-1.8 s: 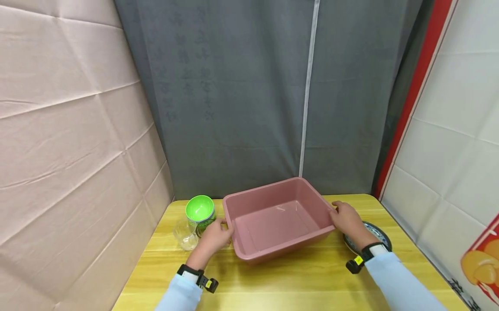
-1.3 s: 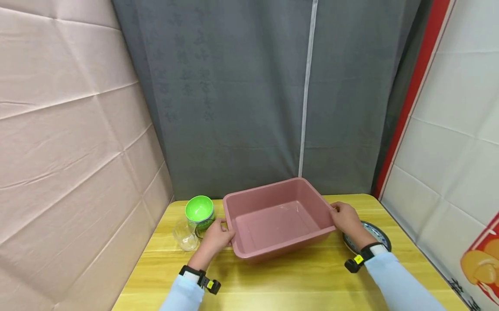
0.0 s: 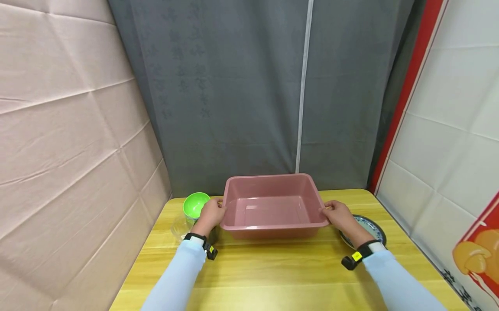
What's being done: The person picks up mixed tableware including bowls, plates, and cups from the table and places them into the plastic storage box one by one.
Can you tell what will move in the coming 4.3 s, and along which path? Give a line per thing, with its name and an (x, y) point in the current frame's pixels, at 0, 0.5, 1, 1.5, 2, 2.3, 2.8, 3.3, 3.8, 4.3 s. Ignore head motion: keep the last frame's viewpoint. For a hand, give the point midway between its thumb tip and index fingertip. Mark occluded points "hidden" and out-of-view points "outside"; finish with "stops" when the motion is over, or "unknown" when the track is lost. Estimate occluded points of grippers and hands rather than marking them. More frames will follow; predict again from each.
left hand: (224, 204) (223, 204) (214, 213) (217, 236) (227, 249) stops
right hand: (324, 210) (324, 209) (345, 209) (364, 221) (383, 228) (384, 232) (384, 236) (386, 237) (390, 233) (390, 230)

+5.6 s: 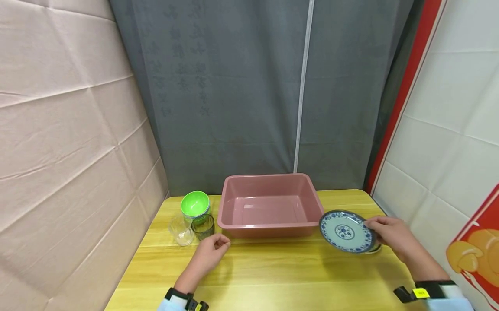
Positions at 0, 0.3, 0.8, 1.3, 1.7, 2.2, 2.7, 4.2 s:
blue and white patterned plate: (346, 232) (332, 236) (305, 243) (288, 249) (284, 246) (282, 245) (282, 243) (282, 197)
left hand: (229, 247) (232, 246) (246, 245) (259, 243) (261, 242) (261, 243) (261, 240) (265, 196)
right hand: (368, 225) (351, 227) (321, 232) (305, 235) (301, 233) (300, 235) (302, 231) (316, 254)

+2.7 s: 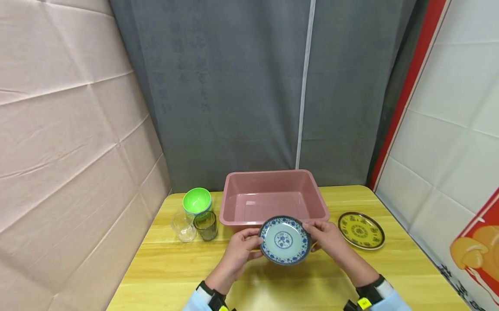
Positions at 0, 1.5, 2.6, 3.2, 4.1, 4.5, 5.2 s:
blue and white patterned plate: (285, 240) (284, 193) (286, 189) (286, 197) (288, 202) stops
left hand: (263, 237) (267, 193) (271, 190) (272, 198) (274, 203) (276, 200) (275, 196)
right hand: (304, 228) (318, 251) (322, 252) (332, 253) (334, 258) (334, 260) (334, 262)

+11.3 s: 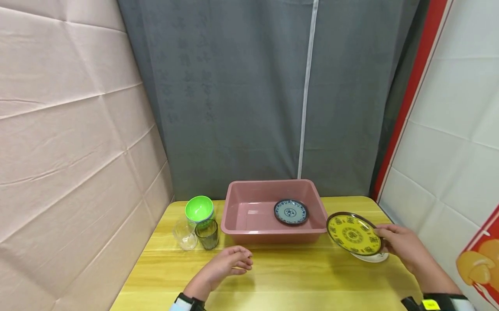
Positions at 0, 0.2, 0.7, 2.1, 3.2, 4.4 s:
yellow patterned plate: (354, 234) (339, 238) (307, 246) (285, 254) (278, 228) hidden
left hand: (250, 258) (254, 256) (263, 253) (265, 250) (259, 229) unknown
right hand: (375, 232) (359, 233) (326, 236) (305, 244) (323, 258) unknown

